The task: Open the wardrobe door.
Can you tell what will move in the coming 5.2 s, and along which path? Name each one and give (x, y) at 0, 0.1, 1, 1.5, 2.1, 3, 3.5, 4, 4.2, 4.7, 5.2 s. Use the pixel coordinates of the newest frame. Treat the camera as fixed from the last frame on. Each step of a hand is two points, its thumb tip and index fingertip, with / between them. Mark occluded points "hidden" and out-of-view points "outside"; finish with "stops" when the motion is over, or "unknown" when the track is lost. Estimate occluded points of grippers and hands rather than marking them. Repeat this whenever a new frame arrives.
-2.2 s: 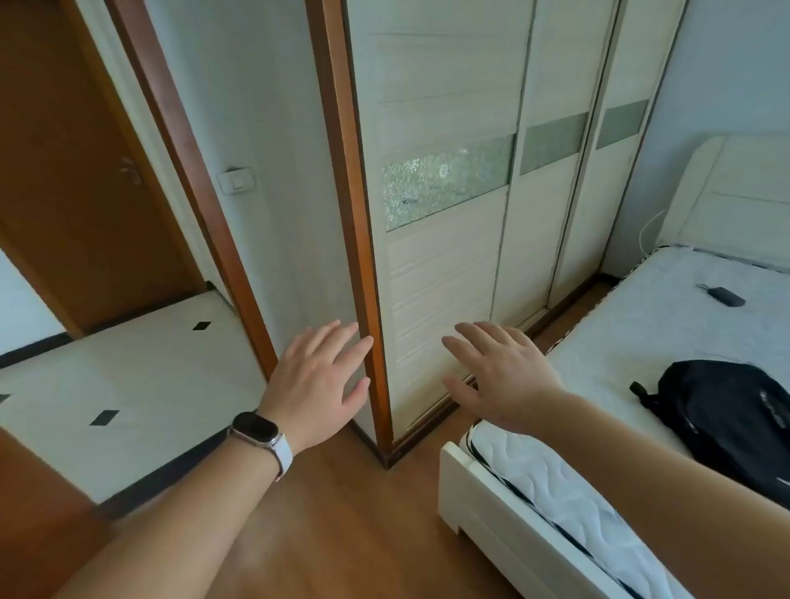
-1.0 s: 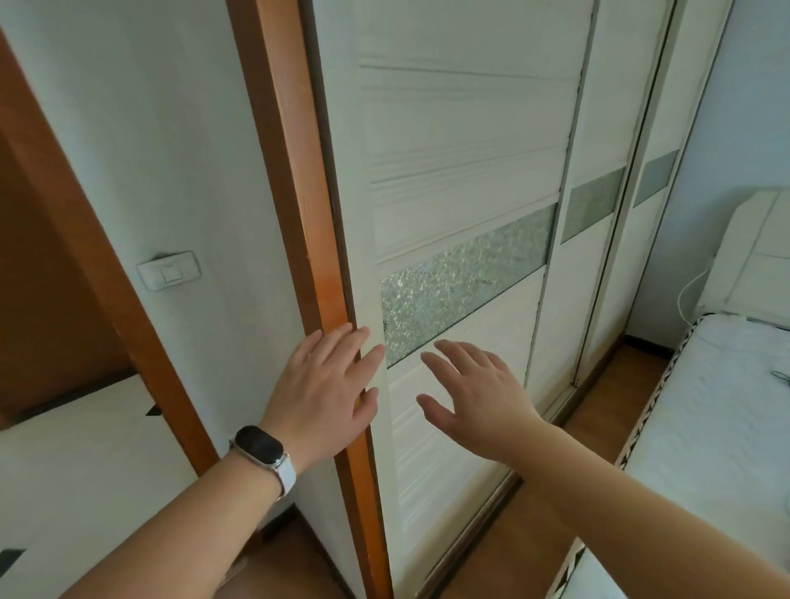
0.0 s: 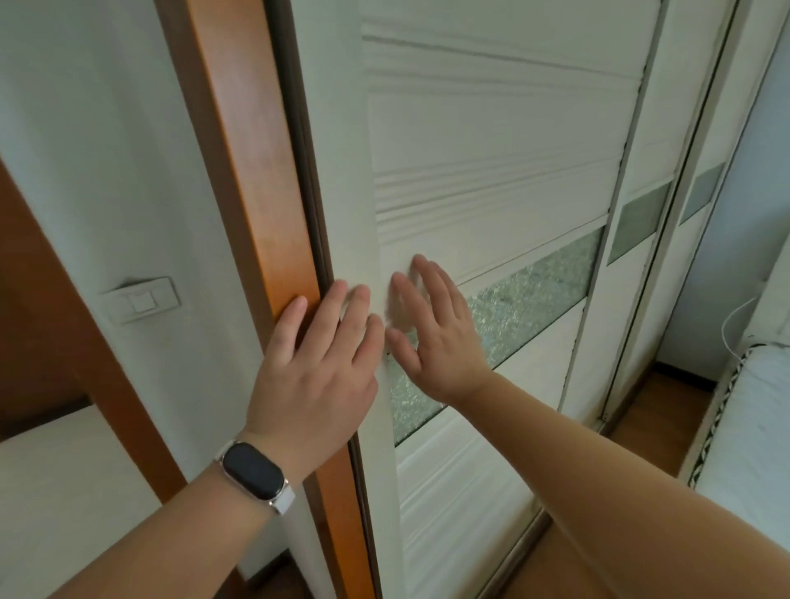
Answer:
white sliding wardrobe door: (481, 266) (483, 269) (451, 275) (499, 252) (551, 236) (592, 223) (599, 222) (611, 213) (617, 211) (620, 207) (632, 231)
left hand: (363, 350)/(360, 312) (363, 348)/(361, 312) (404, 329)/(390, 295) (472, 280)/(467, 261) (528, 263)/(533, 235) (579, 241)/(580, 228) (586, 238)/(587, 225) (603, 229)/(603, 218) (608, 226)/(609, 214) (609, 224)/(609, 213) (568, 273)/(567, 255)
right hand: (389, 319)/(401, 270) (390, 321)/(400, 273) (402, 318)/(415, 268) (470, 281)/(477, 240) (536, 248)/(541, 218) (578, 229)/(587, 199) (589, 223)/(599, 194) (606, 216)/(609, 194) (612, 212)/(614, 193) (611, 215)/(618, 194) (613, 264)/(611, 250)

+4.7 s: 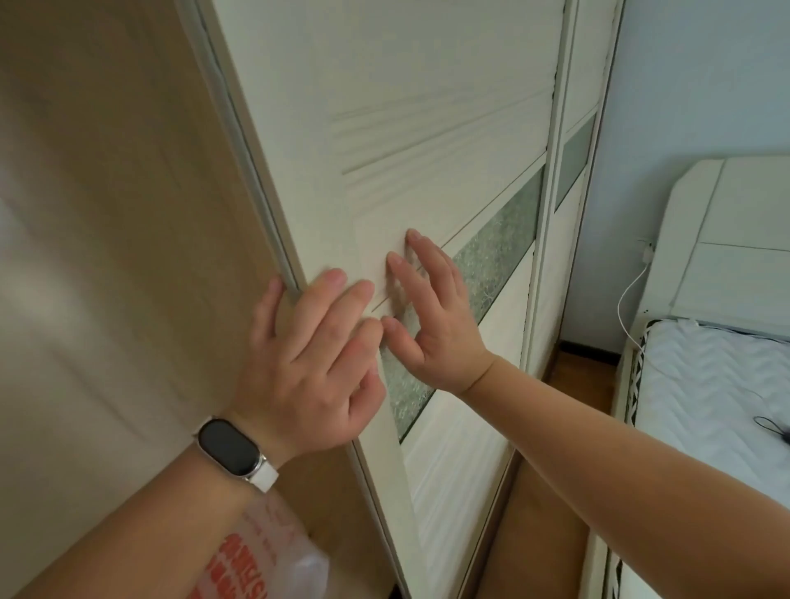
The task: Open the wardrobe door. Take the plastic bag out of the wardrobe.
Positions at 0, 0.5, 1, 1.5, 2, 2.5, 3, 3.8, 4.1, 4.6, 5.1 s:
white sliding wardrobe door: (438, 241) outside stops
white plastic bag with red print: (259, 556) (259, 556) (259, 556) (259, 556) (259, 556) (241, 563) (219, 570) (218, 584) outside outside outside
left hand: (365, 345)/(363, 316) (270, 514)/(273, 449) outside outside outside outside outside outside outside outside outside
right hand: (383, 304)/(391, 250) (378, 463)/(382, 409) outside/(244, 596) outside outside outside/(237, 598) outside/(223, 586) outside/(214, 597) outside outside outside

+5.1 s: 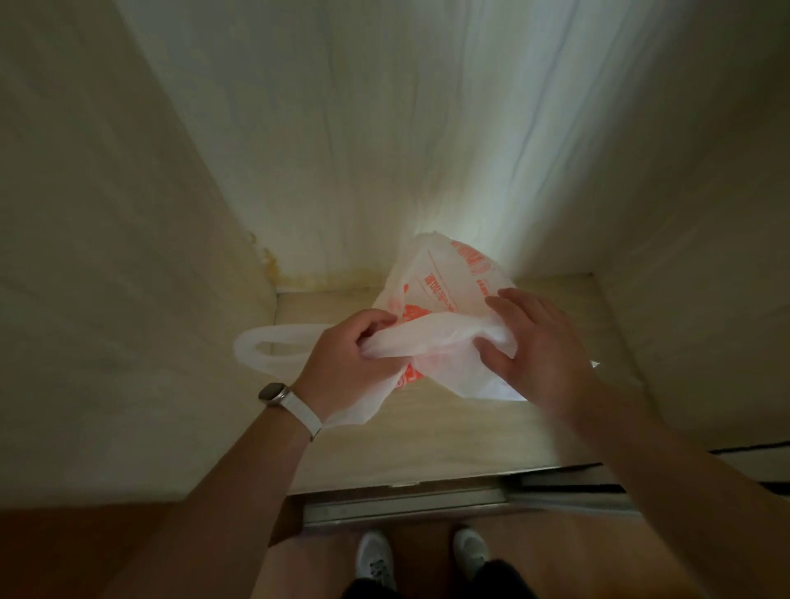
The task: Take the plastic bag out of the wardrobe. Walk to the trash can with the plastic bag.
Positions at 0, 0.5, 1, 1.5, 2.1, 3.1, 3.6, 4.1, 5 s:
white plastic bag with red print: (426, 327) (418, 370) outside hidden hidden hidden hidden hidden hidden
left hand: (407, 361)/(400, 323) (404, 405)/(400, 399) outside outside unknown
right hand: (480, 340)/(491, 302) (477, 376)/(466, 322) outside outside unknown

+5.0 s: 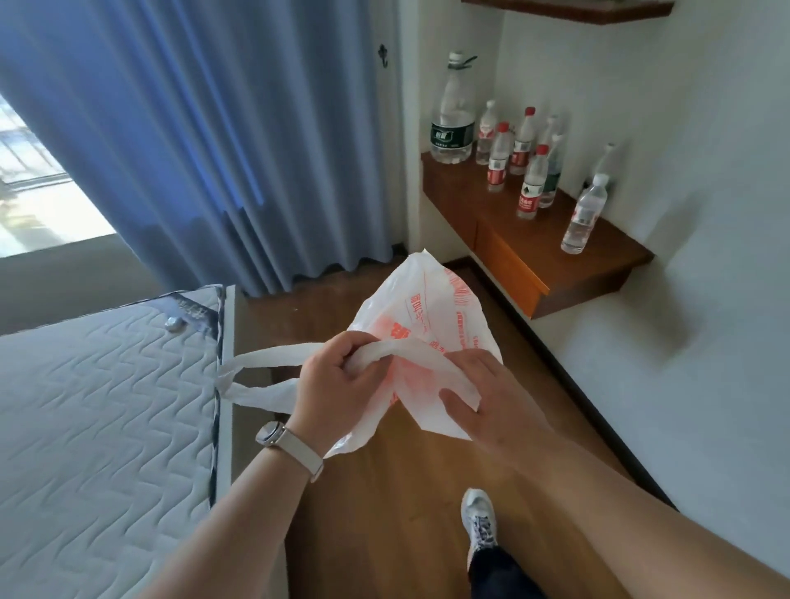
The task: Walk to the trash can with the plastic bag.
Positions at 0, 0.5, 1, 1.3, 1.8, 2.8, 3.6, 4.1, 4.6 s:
white plastic bag with red print: (413, 343) (402, 210) (345, 183) (291, 157) (250, 137) (196, 121) (71, 134) (19, 135) outside
left hand: (387, 355)/(387, 343) (394, 217)/(393, 204) (332, 189)/(331, 179) (279, 162)/(276, 154) (237, 145)/(234, 139) (188, 125)/(185, 119) (64, 138)/(61, 134) (17, 130)/(11, 134) outside
right hand: (443, 389)/(446, 353) (425, 242)/(419, 225) (367, 205)/(364, 194) (314, 173)/(312, 163) (267, 148)/(266, 144) (215, 128)/(208, 124) (101, 142)/(86, 136) (51, 146)/(32, 144) (22, 147)/(4, 146)

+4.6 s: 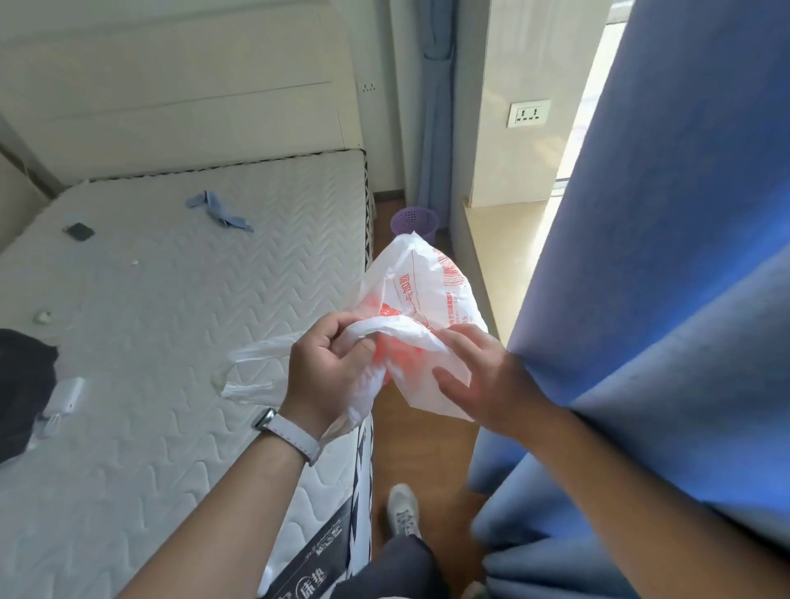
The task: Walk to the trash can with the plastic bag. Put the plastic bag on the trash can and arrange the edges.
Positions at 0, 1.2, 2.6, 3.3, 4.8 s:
white plastic bag with red print: (401, 324) (378, 144) (392, 106) (399, 179) (413, 218)
left hand: (373, 337)/(372, 327) (357, 145)/(357, 139) (382, 102)/(382, 96) (396, 173)/(395, 172) (416, 228)/(415, 225)
right hand: (436, 365)/(434, 329) (399, 172)/(399, 155) (405, 122)/(406, 118) (408, 188)/(408, 186) (419, 228)/(420, 224)

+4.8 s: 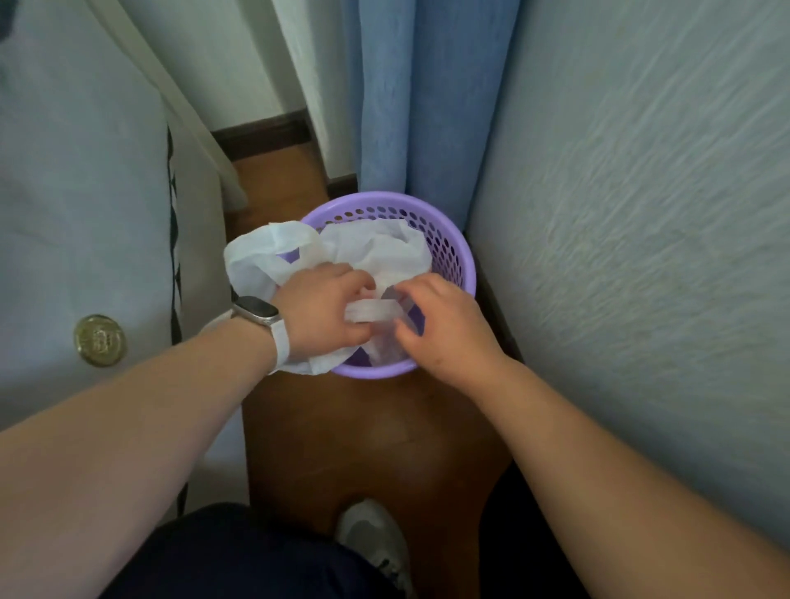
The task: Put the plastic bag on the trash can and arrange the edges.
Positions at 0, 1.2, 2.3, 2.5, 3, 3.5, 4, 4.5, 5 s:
white plastic bag with red print: (358, 272) (358, 292) (365, 297) (374, 293) (373, 296) (377, 305) (386, 320) (386, 316) (377, 312)
left hand: (384, 322)/(374, 294) (314, 320)/(306, 291) (359, 287)/(350, 297) (358, 257)/(333, 276) (295, 255)/(279, 274) (349, 342)/(342, 314) (335, 383)/(330, 392) (334, 365)/(333, 358) (369, 327)/(372, 317)
right hand: (397, 322)/(394, 291) (447, 305)/(456, 308) (377, 326)/(389, 303) (404, 361)/(406, 322) (451, 344)/(443, 332) (443, 356)/(441, 345) (441, 388)/(446, 391) (440, 382)/(442, 389) (395, 330)/(381, 309)

